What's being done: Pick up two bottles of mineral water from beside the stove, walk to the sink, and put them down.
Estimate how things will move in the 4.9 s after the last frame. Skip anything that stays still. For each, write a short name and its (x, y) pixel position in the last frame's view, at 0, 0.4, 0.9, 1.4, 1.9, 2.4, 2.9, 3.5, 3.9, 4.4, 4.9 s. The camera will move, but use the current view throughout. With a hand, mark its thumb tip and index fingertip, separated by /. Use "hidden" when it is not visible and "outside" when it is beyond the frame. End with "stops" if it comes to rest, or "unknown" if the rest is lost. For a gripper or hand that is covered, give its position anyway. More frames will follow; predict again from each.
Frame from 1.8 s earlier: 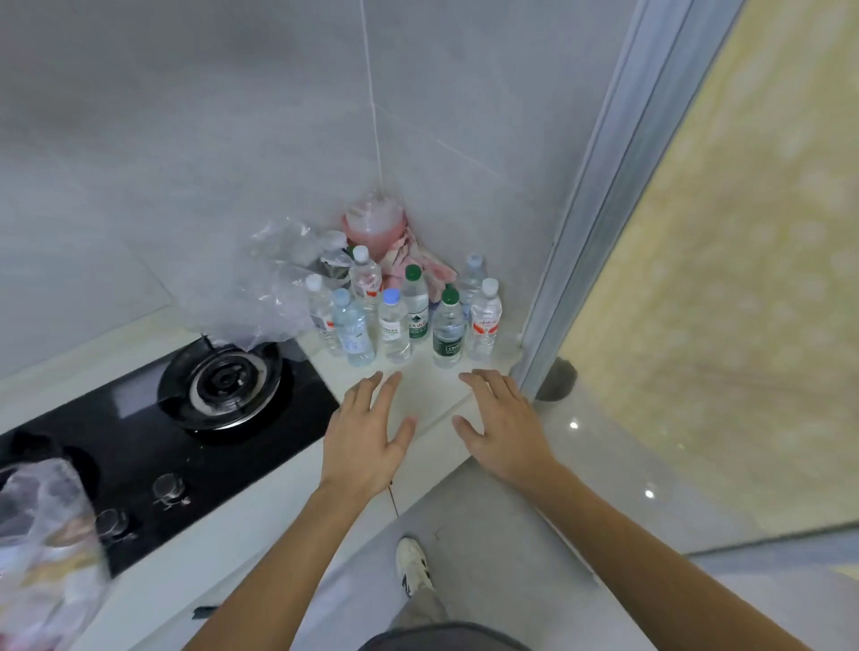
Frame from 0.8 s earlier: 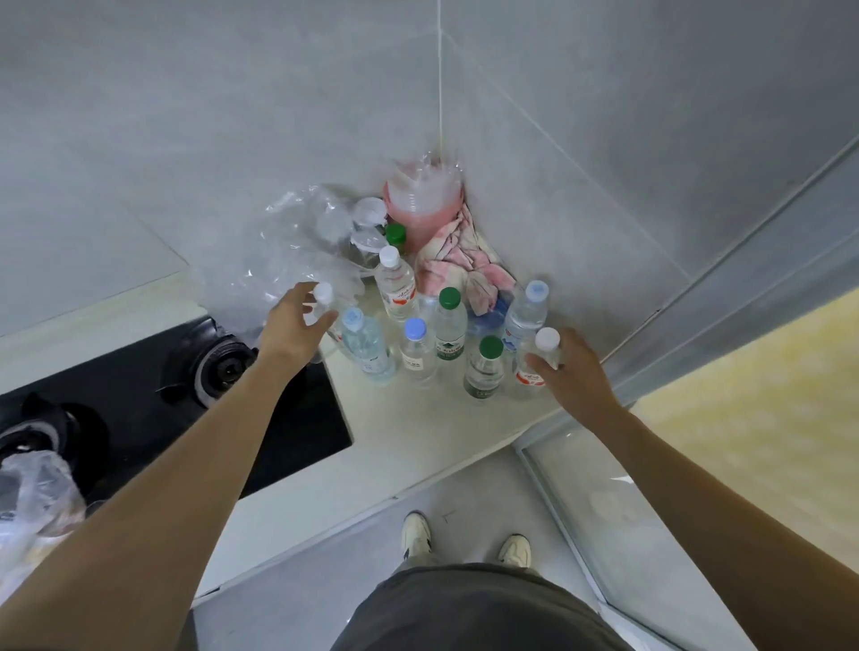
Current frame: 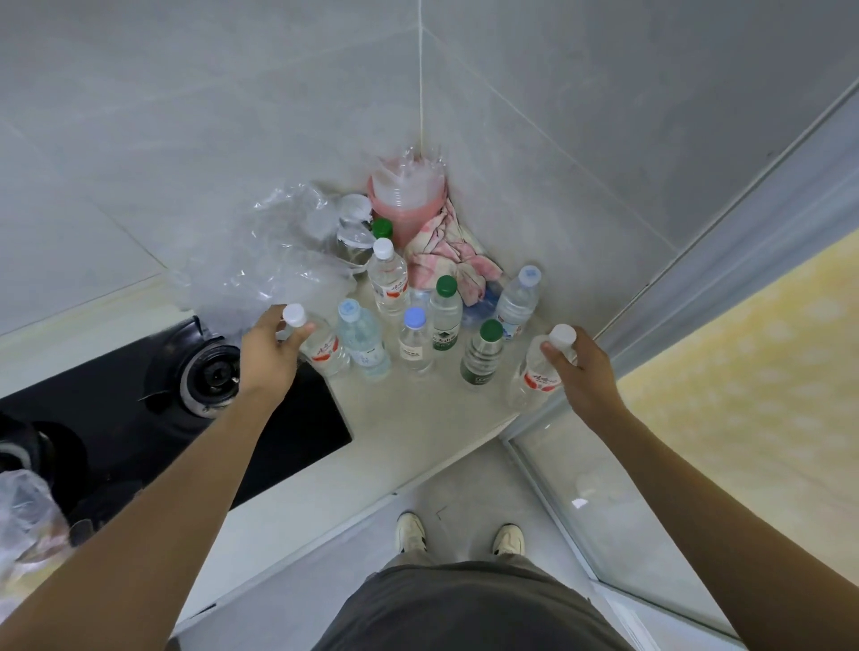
white-capped water bottle with red label: (318, 342) (304, 397) outside hidden hidden hidden hidden hidden hidden hidden hidden
white-capped water bottle with red label: (542, 369) (523, 400) (414, 624) outside hidden hidden hidden hidden hidden hidden hidden
left hand: (310, 325)/(300, 315) (287, 379)/(284, 366) outside unknown
right hand: (545, 343)/(552, 337) (523, 371)/(515, 353) (360, 613)/(366, 601) unknown

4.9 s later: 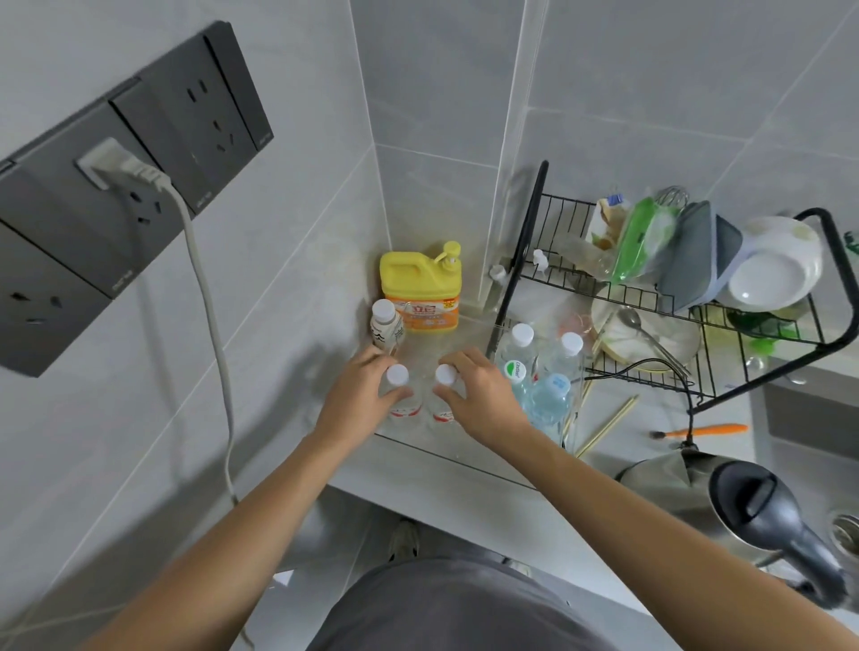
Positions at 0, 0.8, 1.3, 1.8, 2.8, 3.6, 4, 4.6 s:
white-capped water bottle with red label: (403, 395) (425, 372) (451, 340) (449, 338) (451, 340) (501, 342) hidden hidden
white-capped water bottle with red label: (443, 397) (464, 376) (484, 345) (482, 344) (484, 343) (535, 349) hidden hidden
left hand: (410, 393)/(398, 373) (428, 347)/(421, 343) (452, 325)/(448, 324) (449, 324)/(451, 321) (446, 325)/(448, 301) (719, 401)/(715, 333) outside unknown
right hand: (437, 391)/(444, 372) (453, 354)/(460, 331) (485, 325)/(494, 312) (482, 330)/(489, 309) (485, 333)/(491, 310) (744, 438)/(791, 400) outside unknown

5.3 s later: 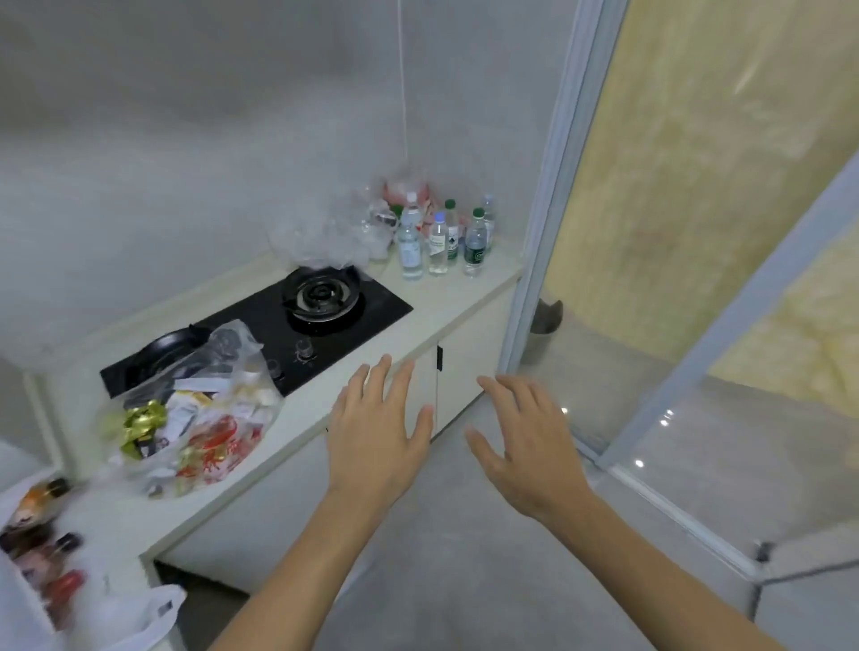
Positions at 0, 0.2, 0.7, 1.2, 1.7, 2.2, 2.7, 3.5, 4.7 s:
blue-capped clear water bottle with white label: (438, 244) (438, 244) (438, 244) (438, 244) (443, 248) (436, 255) (386, 418) outside hidden
green-capped water bottle with dark green label: (475, 243) (475, 243) (475, 243) (475, 243) (474, 238) (455, 232) (393, 366) outside hidden
left hand: (425, 405)/(405, 362) (461, 337)/(446, 305) (470, 246)/(453, 231) (444, 219)/(435, 204) (449, 223)/(440, 223) (437, 224)/(429, 230) (376, 371)/(368, 395) unknown
right hand: (471, 425)/(484, 381) (493, 348)/(504, 318) (493, 246)/(495, 229) (471, 217)/(469, 202) (473, 218)/(475, 218) (452, 215)/(457, 208) (387, 353)/(386, 337) outside unknown

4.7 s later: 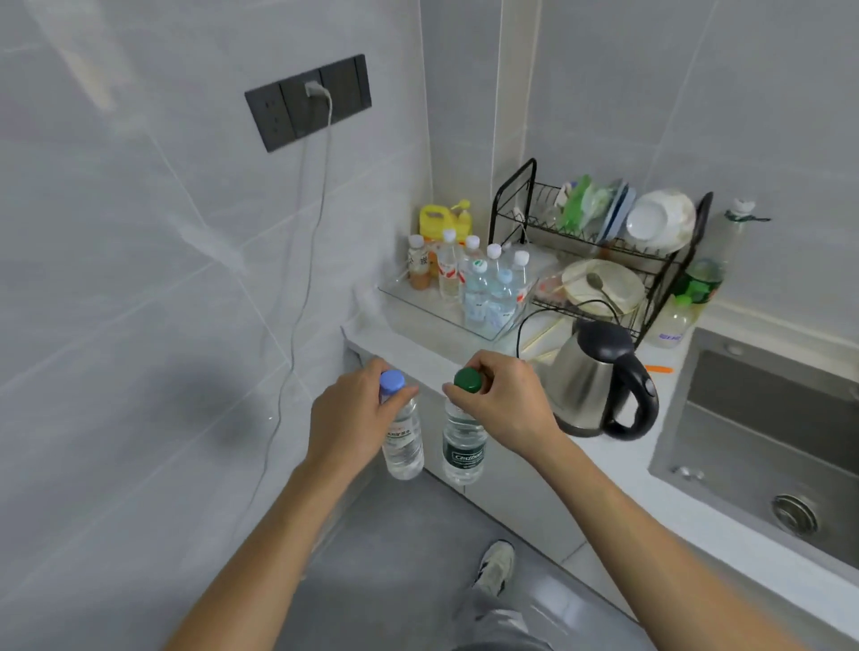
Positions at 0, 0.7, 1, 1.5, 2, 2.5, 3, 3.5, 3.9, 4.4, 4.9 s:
blue-capped clear water bottle with white label: (400, 430) (420, 232) (426, 234) (426, 266) (426, 259) (425, 261) (426, 258) (425, 257) (425, 253) (428, 243) (432, 229)
green-capped water bottle with dark green label: (464, 431) (459, 249) (452, 258) (450, 276) stops
left hand: (415, 382)/(389, 387) (432, 209)/(414, 210) (439, 219)/(423, 220) (440, 256)/(428, 256) (435, 253)/(434, 250) (434, 258)/(436, 253) (434, 257)/(437, 251) (437, 258)/(437, 252) (437, 259)/(435, 251) (451, 222)/(452, 211) (575, 282)/(603, 253)
right hand: (445, 387)/(466, 388) (450, 218)/(466, 219) (443, 231)/(457, 230) (446, 253)/(460, 253) (452, 258)/(460, 254) (454, 255)/(462, 251) (450, 257)/(462, 252) (452, 259)/(462, 252) (453, 258)/(462, 251) (461, 239)/(476, 230) (588, 312)/(635, 306)

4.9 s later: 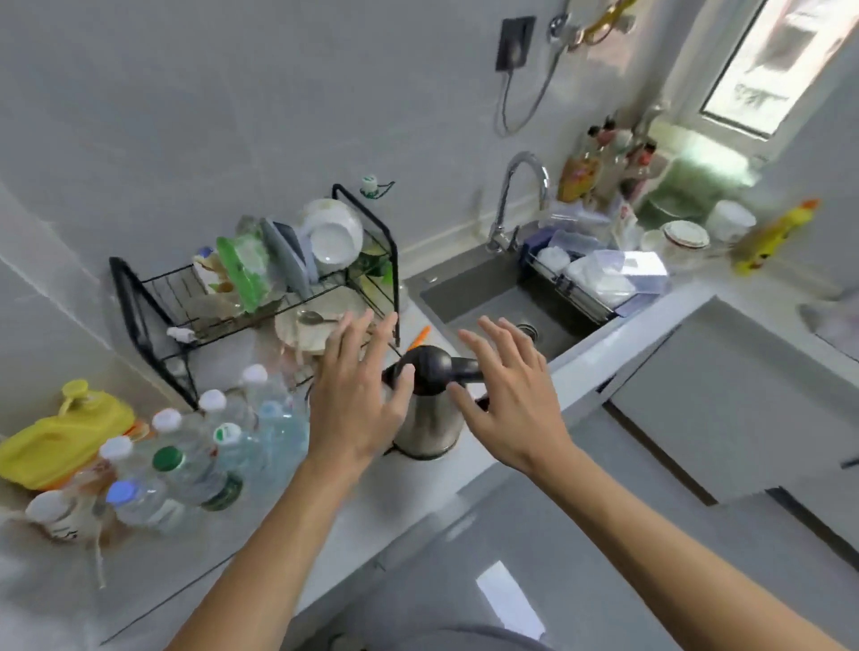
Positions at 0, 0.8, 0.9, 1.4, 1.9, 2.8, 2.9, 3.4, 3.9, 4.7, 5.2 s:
left hand: (404, 366)/(388, 316) outside outside outside outside outside outside outside outside outside outside
right hand: (453, 381)/(465, 336) outside outside outside outside outside outside outside outside outside outside

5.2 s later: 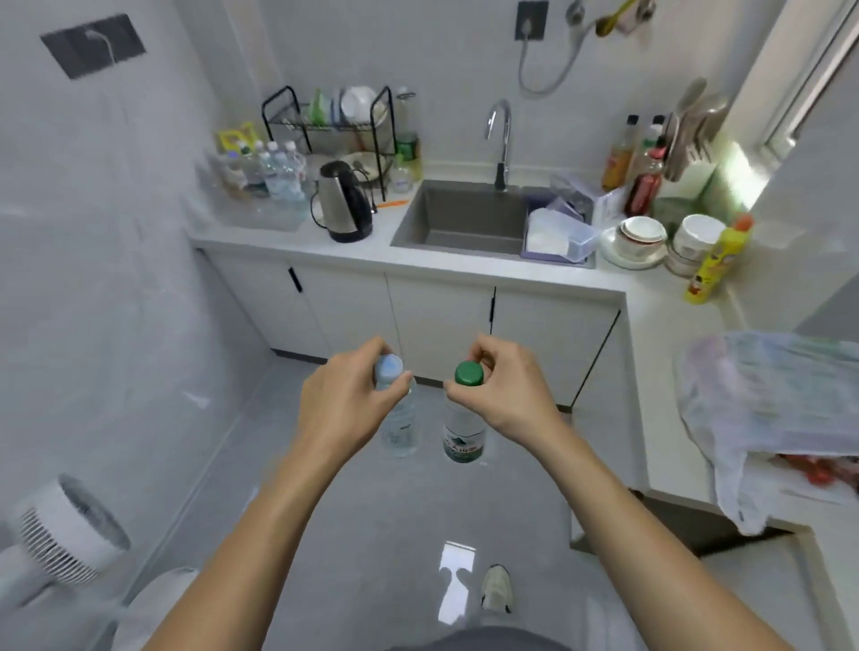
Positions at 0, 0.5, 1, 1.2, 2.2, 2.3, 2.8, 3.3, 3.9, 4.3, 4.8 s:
light blue tinted water bottle: (396, 408) (304, 307) (230, 212) (213, 188) (241, 149) (245, 154) (261, 181) (268, 188) stops
green-capped water bottle with white and green label: (464, 416) (362, 295) (273, 206) (257, 183) (269, 149) (270, 157) (279, 180) (283, 189) stops
left hand: (407, 369)/(391, 369) (293, 262)/(280, 269) (221, 178)/(207, 181) (203, 147)/(191, 150) (235, 118)/(224, 118) (239, 126)/(227, 125) (256, 160)/(247, 153) (263, 168)/(258, 161) stops
right hand: (449, 384)/(480, 376) (340, 259)/(360, 248) (250, 174)/(266, 165) (236, 147)/(251, 141) (253, 122)/(264, 116) (253, 130)/(264, 125) (263, 157)/(272, 151) (267, 167)/(276, 161) stops

